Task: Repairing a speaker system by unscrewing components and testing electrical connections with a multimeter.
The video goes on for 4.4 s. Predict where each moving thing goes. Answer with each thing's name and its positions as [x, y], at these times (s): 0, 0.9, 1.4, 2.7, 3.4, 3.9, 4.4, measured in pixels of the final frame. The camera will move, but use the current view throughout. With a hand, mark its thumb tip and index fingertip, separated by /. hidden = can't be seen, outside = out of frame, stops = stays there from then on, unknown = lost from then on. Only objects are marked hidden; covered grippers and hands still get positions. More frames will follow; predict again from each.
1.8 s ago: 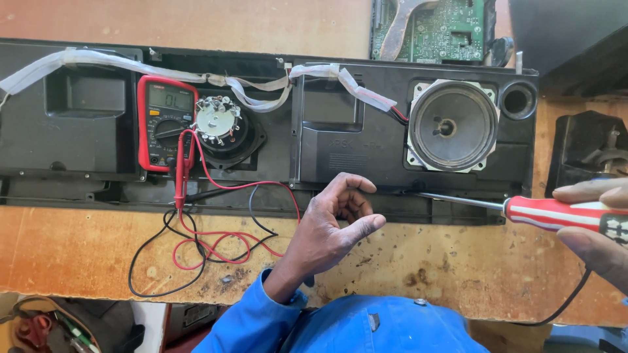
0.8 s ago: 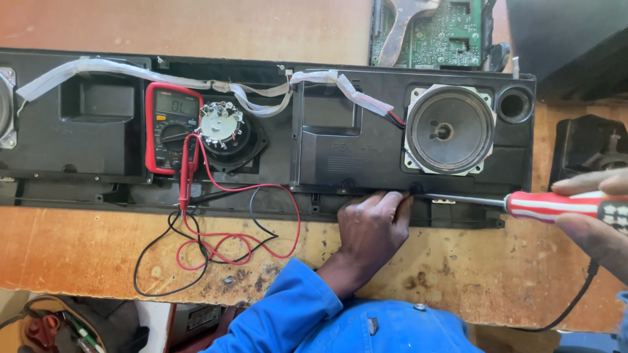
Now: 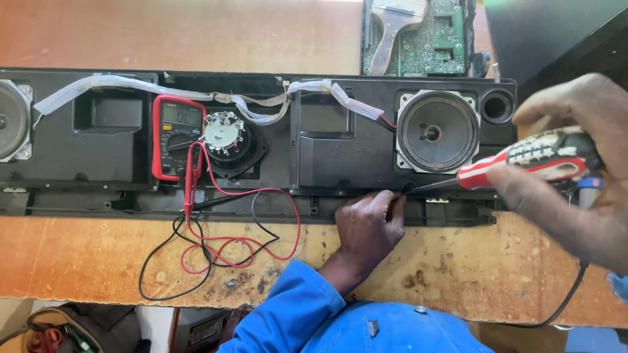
stars-and-stripes screwdriver: [491, 173] [482, 177] [476, 180] [466, 184] [475, 184] [490, 169] [486, 168]
left hand: [401, 198]/[396, 202] [401, 202]/[395, 200] [404, 202]/[401, 198] [404, 209]/[397, 210] [423, 213]/[417, 212] [445, 186]/[440, 189] [422, 197]/[432, 197]
right hand: [502, 171]/[520, 128] [497, 168]/[521, 143] [505, 177]/[533, 149] [499, 200]/[524, 153] [514, 202]/[528, 171] [554, 211]/[486, 148] [528, 218]/[492, 144]

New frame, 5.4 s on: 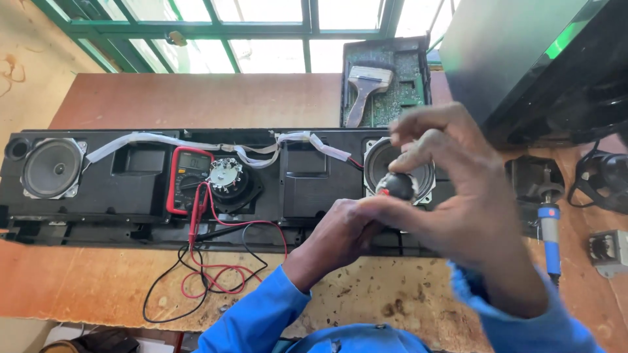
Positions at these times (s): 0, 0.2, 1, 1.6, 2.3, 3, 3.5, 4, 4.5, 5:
stars-and-stripes screwdriver: [394, 187] [400, 188] [431, 173] [413, 164] [409, 170] [416, 178] [419, 171] [419, 175] [412, 186] [416, 189]
left hand: [380, 220]/[393, 214] [388, 216]/[387, 220] [439, 203]/[445, 168] [435, 180]/[422, 194] [447, 188]/[420, 180] [442, 200]/[428, 157] [441, 213]/[430, 171] [425, 206]/[423, 174] [439, 194]/[410, 168] [439, 208]/[411, 175]
right hand: [363, 202]/[390, 173] [388, 204]/[377, 177] [376, 168]/[431, 174] [377, 175]/[428, 159] [378, 184]/[409, 148] [385, 200]/[390, 166] [377, 167]/[398, 153] [388, 177]/[382, 165] [390, 200]/[375, 161] [382, 185]/[391, 173]

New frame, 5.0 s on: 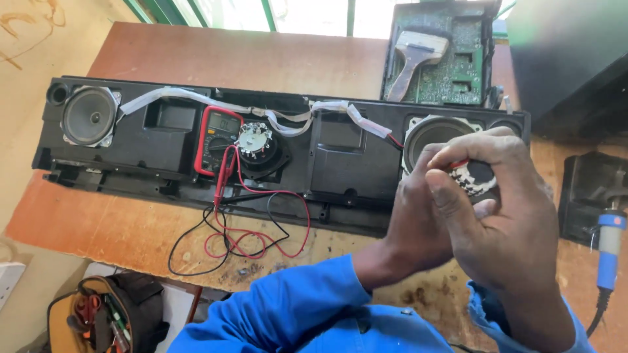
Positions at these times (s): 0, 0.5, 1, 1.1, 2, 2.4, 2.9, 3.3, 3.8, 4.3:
stars-and-stripes screwdriver: [471, 177] [486, 174] [477, 183] [472, 183] [431, 203] [410, 209] [410, 211] [411, 205] [510, 231] [523, 278]
small screw: hidden hidden hidden hidden hidden hidden hidden hidden [357, 174] [385, 204]
left hand: [494, 202]/[464, 161] [486, 190]/[475, 165] [487, 213]/[495, 166] [466, 223]/[476, 168] [232, 147]/[230, 132] [230, 148]/[232, 140] [243, 128]/[240, 127] [238, 121]/[236, 122] [362, 183]/[367, 174] [380, 195]/[388, 204]
right hand: [436, 169]/[446, 156] [447, 159]/[469, 151] [436, 181]/[488, 140] [439, 188]/[493, 142] [481, 207]/[460, 208] [443, 212]/[438, 215] [443, 218]/[443, 217] [444, 226]/[447, 213] [558, 256]/[570, 228] [568, 298]/[572, 285]

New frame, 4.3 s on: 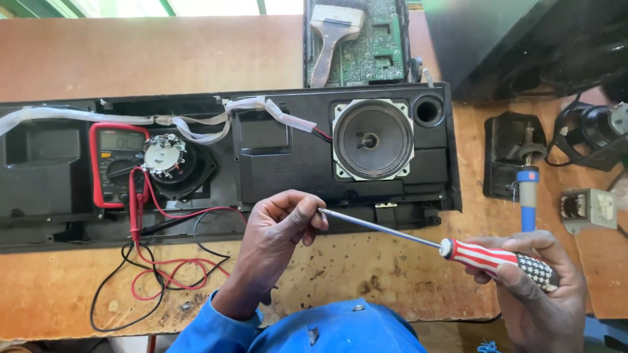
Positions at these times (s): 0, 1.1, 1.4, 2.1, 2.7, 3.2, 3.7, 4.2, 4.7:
stars-and-stripes screwdriver: [463, 252] hidden hidden [532, 214] [492, 161] [487, 176] [527, 172] [514, 166] [506, 167]
small screw: [321, 210] hidden hidden [417, 198] hidden hidden hidden hidden hidden
left hand: [313, 203]/[325, 208] [340, 226]/[336, 200] [338, 226]/[336, 202] [339, 223]/[337, 204] [408, 195]/[419, 183] [444, 199]/[444, 187] [515, 211]/[527, 130] [535, 206]/[531, 154] [531, 219]/[541, 188]

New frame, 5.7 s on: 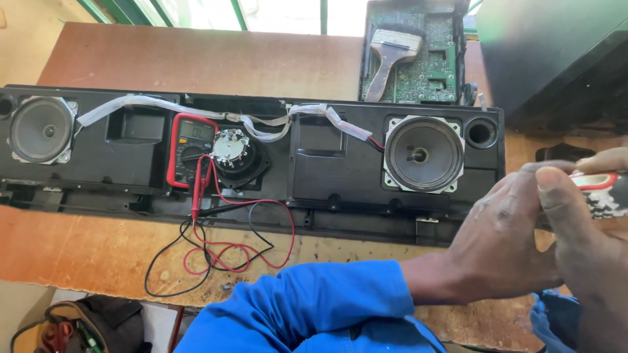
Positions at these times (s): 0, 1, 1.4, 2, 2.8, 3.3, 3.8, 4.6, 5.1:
stars-and-stripes screwdriver: [599, 193] [565, 183] [585, 173] [589, 182] [538, 219] [542, 203] [581, 206] [590, 202] [550, 190]
left hand: [572, 241]/[577, 177] [583, 238]/[569, 215] [570, 223]/[568, 186] [575, 229]/[563, 186] [544, 223]/[517, 218] [552, 228]/[545, 228] [554, 225]/[521, 222] [563, 234]/[543, 235] [544, 225]/[537, 207]
right hand: [549, 172]/[580, 164] [585, 216]/[562, 150] [538, 172]/outside [532, 173]/[615, 153] [591, 177]/[569, 171] [607, 162]/[579, 161] [594, 188]/[566, 163] [614, 189]/[541, 151] outside/[594, 122]

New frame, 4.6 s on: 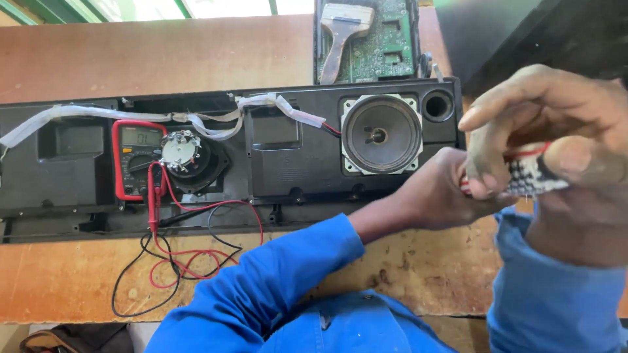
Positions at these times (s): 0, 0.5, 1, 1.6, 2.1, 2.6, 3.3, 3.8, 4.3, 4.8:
stars-and-stripes screwdriver: [520, 172] [481, 164] [481, 155] [472, 172] [476, 172] [489, 165] [502, 175] [479, 176] [496, 188] [477, 162]
left hand: [506, 203]/[489, 205] [485, 197]/[477, 180] [498, 197]/[484, 178] [512, 226]/[506, 192] [489, 204]/[475, 190] [497, 206]/[500, 178] [465, 218]/[511, 165] [501, 227]/[521, 193] [507, 216]/[516, 180] [498, 199]/[478, 183]
right hand: [528, 163]/[461, 128] [535, 88]/[510, 91] [568, 62]/[525, 82] [552, 96]/[496, 121] [491, 104]/[481, 83] [572, 82]/[533, 118] [592, 106]/[558, 107] [550, 94]/[502, 108] [501, 157]/[446, 110] [547, 56]/[535, 80]

